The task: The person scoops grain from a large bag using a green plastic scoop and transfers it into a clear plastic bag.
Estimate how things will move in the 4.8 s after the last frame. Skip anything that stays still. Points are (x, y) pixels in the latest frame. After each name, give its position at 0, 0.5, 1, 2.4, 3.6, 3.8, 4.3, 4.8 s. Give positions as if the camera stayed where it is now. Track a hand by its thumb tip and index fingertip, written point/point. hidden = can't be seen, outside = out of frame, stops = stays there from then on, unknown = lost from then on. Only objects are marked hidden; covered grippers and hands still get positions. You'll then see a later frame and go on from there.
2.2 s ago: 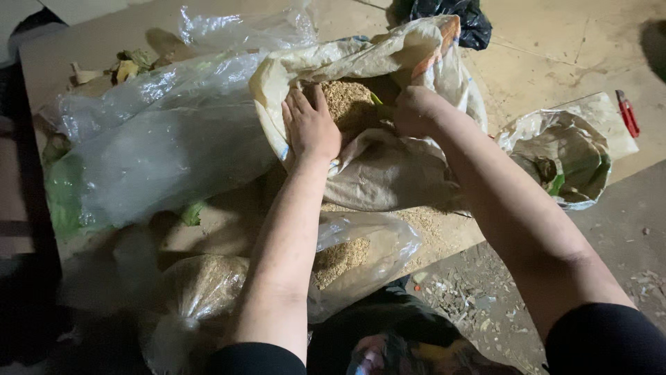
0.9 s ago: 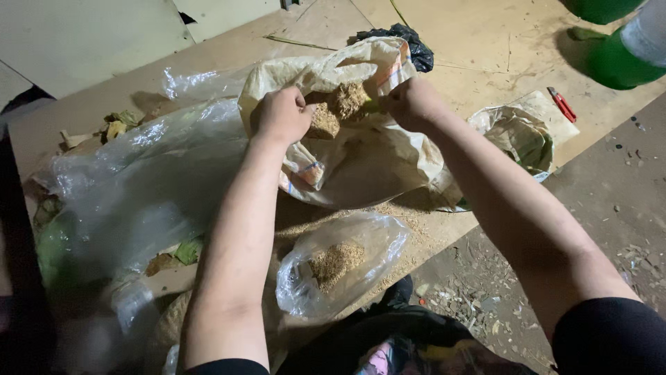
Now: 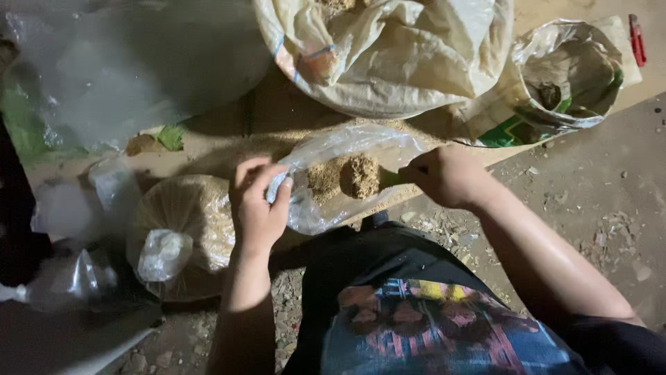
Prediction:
green plastic scoop: (381, 177) (369, 157) (449, 3) (381, 0) (381, 9) (387, 6) outside outside
left hand: (291, 181)/(287, 170) (293, 179)/(292, 168) (314, 94)/(319, 66) (366, 30)/outside outside outside (318, 3)/outside (293, 10)/outside
right hand: (406, 173)/(411, 176) (397, 169)/(389, 163) (492, 34)/(488, 20) (395, 23)/(400, 15) (397, 24)/(391, 4) (399, 27)/(398, 6) (406, 10)/outside (425, 1)/outside

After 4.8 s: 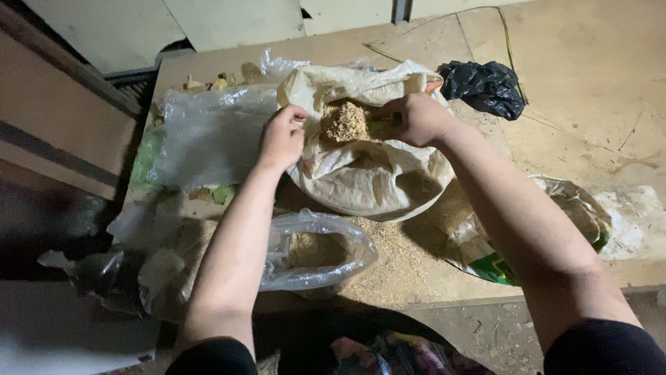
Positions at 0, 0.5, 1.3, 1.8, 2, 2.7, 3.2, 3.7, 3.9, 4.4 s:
green plastic scoop: (366, 124) (307, 196) (302, 234) (376, 142) (375, 131) (385, 123) (380, 139) (380, 135) (384, 131) (385, 114)
left hand: (297, 130)/(305, 116) (244, 236)/(240, 222) (254, 240)/(254, 228) (290, 200)/(297, 182) (319, 153)/(326, 141) (362, 152)/(347, 111) (363, 147)/(347, 113) (368, 143)/(352, 105) (356, 123)/(353, 111) (319, 121)/(325, 109)
right hand: (380, 138)/(374, 117) (338, 197)/(319, 186) (329, 240)/(316, 231) (405, 171)/(405, 158) (401, 142)/(403, 141) (391, 141)/(399, 135) (380, 153)/(390, 145) (380, 141)/(393, 136) (392, 142)/(401, 131) (399, 123)/(402, 113)

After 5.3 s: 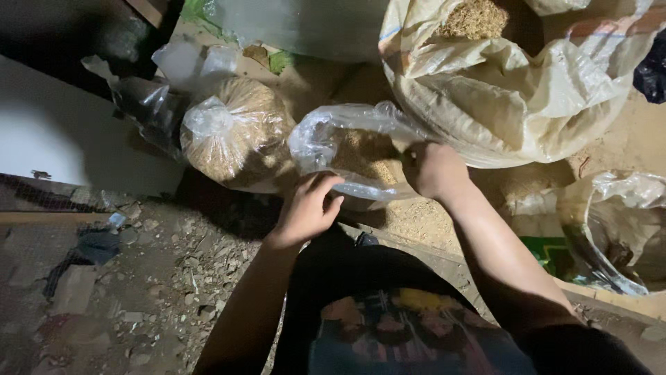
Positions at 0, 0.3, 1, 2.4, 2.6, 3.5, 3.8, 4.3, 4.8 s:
green plastic scoop: (395, 154) (383, 153) (558, 67) (520, 71) (535, 55) (448, 121) (395, 174) (376, 158) (392, 161)
left hand: (341, 197)/(340, 180) (337, 179)/(348, 164) (457, 73)/(474, 63) (502, 25)/(493, 32) (488, 21)/(498, 18) (348, 127)/(358, 114) (323, 171)/(342, 162) (296, 156)/(308, 147) (333, 166)/(340, 153)
right hand: (403, 160)/(409, 160) (413, 172)/(409, 164) (586, 104)/(584, 98) (533, 84)/(539, 93) (557, 79)/(560, 76) (488, 134)/(481, 131) (419, 185)/(423, 178) (395, 184)/(400, 183) (417, 207)/(424, 195)

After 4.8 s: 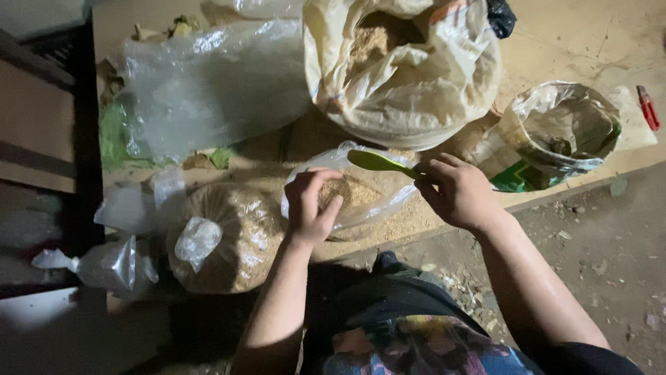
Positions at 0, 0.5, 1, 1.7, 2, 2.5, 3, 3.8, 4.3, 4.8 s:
green plastic scoop: (380, 162) (430, 27) (385, 51) (398, 51) (416, 42) (396, 68) (405, 57) (422, 20) (386, 137) (368, 173)
left hand: (334, 195)/(335, 181) (353, 142)/(352, 126) (377, 130)/(372, 111) (372, 74)/(358, 34) (371, 89)/(350, 43) (385, 72)/(365, 34) (371, 42)/(366, 42) (328, 88)/(329, 74) (338, 189)/(338, 176) (356, 236)/(355, 222)
right hand: (421, 184)/(420, 172) (472, 59)/(465, 41) (412, 49)/(411, 52) (420, 50)/(423, 57) (424, 66)/(439, 64) (398, 74)/(411, 80) (418, 60)/(430, 59) (453, 14)/(453, 15) (426, 135)/(422, 130) (386, 179)/(396, 179)

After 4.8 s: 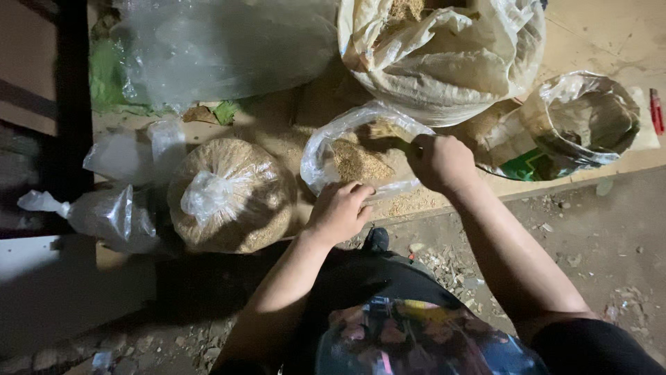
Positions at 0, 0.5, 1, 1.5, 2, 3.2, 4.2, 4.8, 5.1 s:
green plastic scoop: (389, 143) (417, 129) (476, 22) (443, 14) (438, 24) (443, 18) (427, 13) (442, 13) outside
left hand: (371, 207)/(371, 193) (346, 178)/(361, 175) (370, 107)/(364, 86) (416, 20)/outside (425, 49)/outside (423, 41)/outside (416, 37)/outside (417, 35)/outside (411, 1)/outside
right hand: (409, 150)/(418, 152) (454, 155)/(455, 146) (503, 47)/(501, 37) (450, 43)/(456, 41) (452, 32)/(452, 35) (454, 27)/(465, 18) (442, 23)/(451, 17) (447, 21)/(455, 16) (476, 17)/(489, 4)

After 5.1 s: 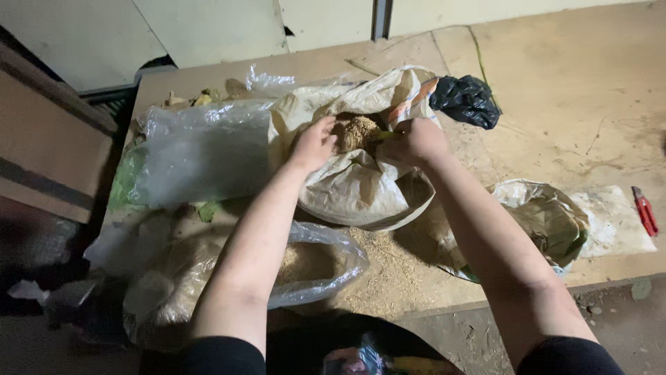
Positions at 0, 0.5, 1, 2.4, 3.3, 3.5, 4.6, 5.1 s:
green plastic scoop: (375, 134) (336, 154) (315, 254) (375, 137) (367, 144) (366, 146) (352, 151) (360, 141)
left hand: (334, 138)/(333, 117) (276, 198)/(280, 178) (250, 272)/(255, 266) (304, 186)/(308, 172) (347, 162)/(318, 123) (347, 163)/(316, 122) (347, 166)/(321, 122) (326, 136)/(321, 123)
right hand: (385, 149)/(399, 138) (351, 171)/(363, 162) (328, 272)/(339, 261) (390, 150)/(396, 151) (374, 156)/(385, 154) (374, 158)/(386, 156) (357, 161)/(371, 154) (373, 150)/(378, 143)

